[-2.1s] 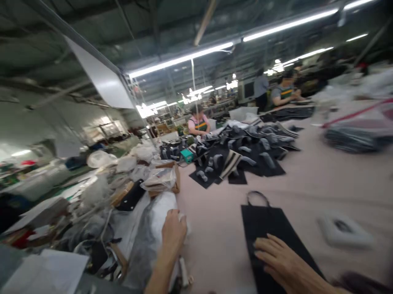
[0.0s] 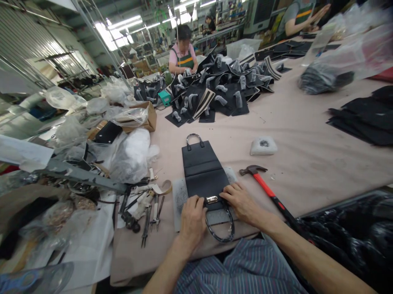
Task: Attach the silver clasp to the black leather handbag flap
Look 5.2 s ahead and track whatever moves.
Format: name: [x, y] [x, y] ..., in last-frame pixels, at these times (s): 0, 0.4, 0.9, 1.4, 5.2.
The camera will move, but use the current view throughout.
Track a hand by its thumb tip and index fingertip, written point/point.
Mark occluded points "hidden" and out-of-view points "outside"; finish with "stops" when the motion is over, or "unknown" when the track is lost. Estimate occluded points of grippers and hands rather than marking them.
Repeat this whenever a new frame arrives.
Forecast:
dirty white work glove: [143, 203] [143, 203] [143, 203] [143, 203] [125, 204]
left hand: [203, 209]/[207, 204] [200, 207]/[203, 207] [195, 205]/[199, 202] [137, 233]/[139, 232] [137, 210]/[146, 195]

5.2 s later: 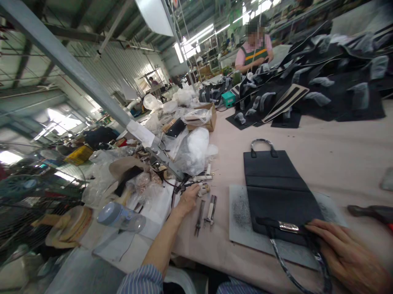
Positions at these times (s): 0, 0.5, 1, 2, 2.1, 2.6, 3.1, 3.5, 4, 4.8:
black leather handbag with silver clasp: [278, 194] [279, 194] [280, 193] [280, 192] [281, 194] [282, 193] [278, 193] [278, 191] [288, 192] [294, 187]
steel punch with adjustable prongs: [211, 209] [211, 209] [211, 209] [211, 199] [212, 197] [210, 196] [211, 191] [211, 188] [218, 191] [293, 192]
dirty white work glove: [201, 189] [203, 178] stops
left hand: [192, 198]/[202, 189] [178, 196]/[180, 192] [184, 189]/[183, 187] [210, 205]/[202, 196] [210, 200]/[202, 192] [211, 204]/[207, 194] [210, 207]/[207, 202] [212, 198]/[207, 196] [212, 198]/[209, 199] [296, 202]/[289, 199]

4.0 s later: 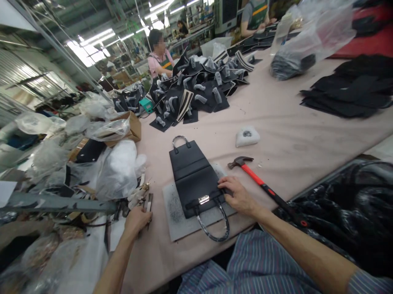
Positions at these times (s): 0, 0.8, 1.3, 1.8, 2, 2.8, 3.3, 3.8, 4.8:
black leather handbag with silver clasp: [193, 177] [195, 172] [193, 170] [194, 168] [195, 168] [195, 168] [188, 165] [190, 167] [194, 169]
steel punch with adjustable prongs: [149, 204] [189, 181] [188, 181] [192, 178] [192, 178] [194, 179] [187, 177] [181, 174] [188, 178]
left hand: [150, 213]/[146, 216] [198, 183]/[196, 182] [196, 183]/[195, 183] [201, 182]/[199, 181] [201, 181]/[198, 180] [204, 183]/[201, 182] unknown
right hand: [229, 196]/[218, 189] [231, 194]/[226, 188] [221, 192]/[224, 193] [215, 196]/[214, 195] [217, 195]/[214, 193] [216, 196]/[215, 195] [190, 204]/[183, 189] [202, 203]/[196, 197] [209, 196]/[206, 196]

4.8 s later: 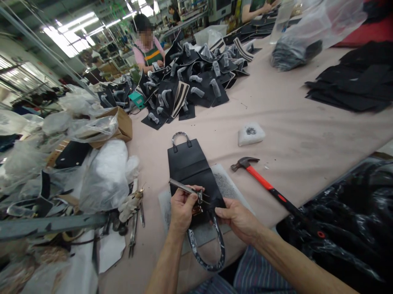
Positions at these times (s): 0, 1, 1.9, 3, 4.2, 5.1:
steel punch with adjustable prongs: [187, 189] [187, 191] [187, 186] [188, 186] [196, 186] [209, 196]
left hand: [196, 193]/[194, 191] [198, 195]/[196, 192] [198, 191]/[195, 189] [198, 192]/[197, 190] [205, 194]/[206, 189] [214, 203]/[215, 196]
right hand: [214, 211]/[209, 209] [211, 211]/[208, 207] [212, 211]/[208, 207] [211, 212]/[206, 207] [214, 211]/[215, 212] [259, 207]/[257, 208]

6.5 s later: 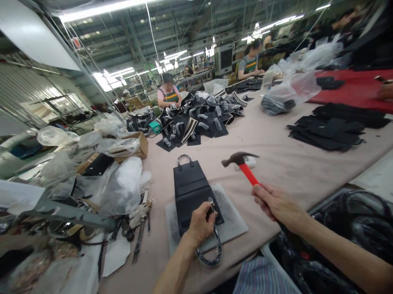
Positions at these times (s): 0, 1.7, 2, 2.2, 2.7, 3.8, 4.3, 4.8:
red and black claw hammer: [261, 194] hidden [245, 196] stops
steel punch with adjustable prongs: [212, 205] hidden [213, 205] [211, 204] [171, 203] hidden [172, 211] [177, 213]

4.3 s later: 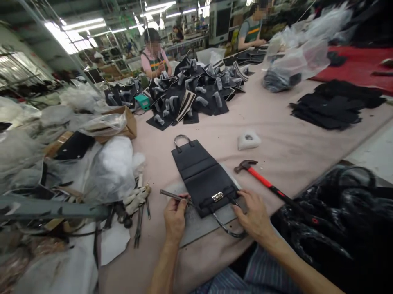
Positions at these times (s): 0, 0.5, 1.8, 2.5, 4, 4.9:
red and black claw hammer: [271, 187] [271, 187] [271, 187] [271, 187] [272, 177] hidden
steel punch with adjustable prongs: [175, 196] [182, 197] [188, 198] [190, 200] [201, 198] [202, 199]
left hand: [186, 198]/[186, 195] [191, 199]/[191, 195] [196, 200]/[197, 196] [199, 201]/[199, 198] [202, 208]/[206, 202] [202, 208]/[206, 202]
right hand: [237, 204]/[238, 193] [236, 204]/[237, 204] [236, 203]/[238, 203] [238, 205]/[240, 204] [267, 179]/[262, 186] unknown

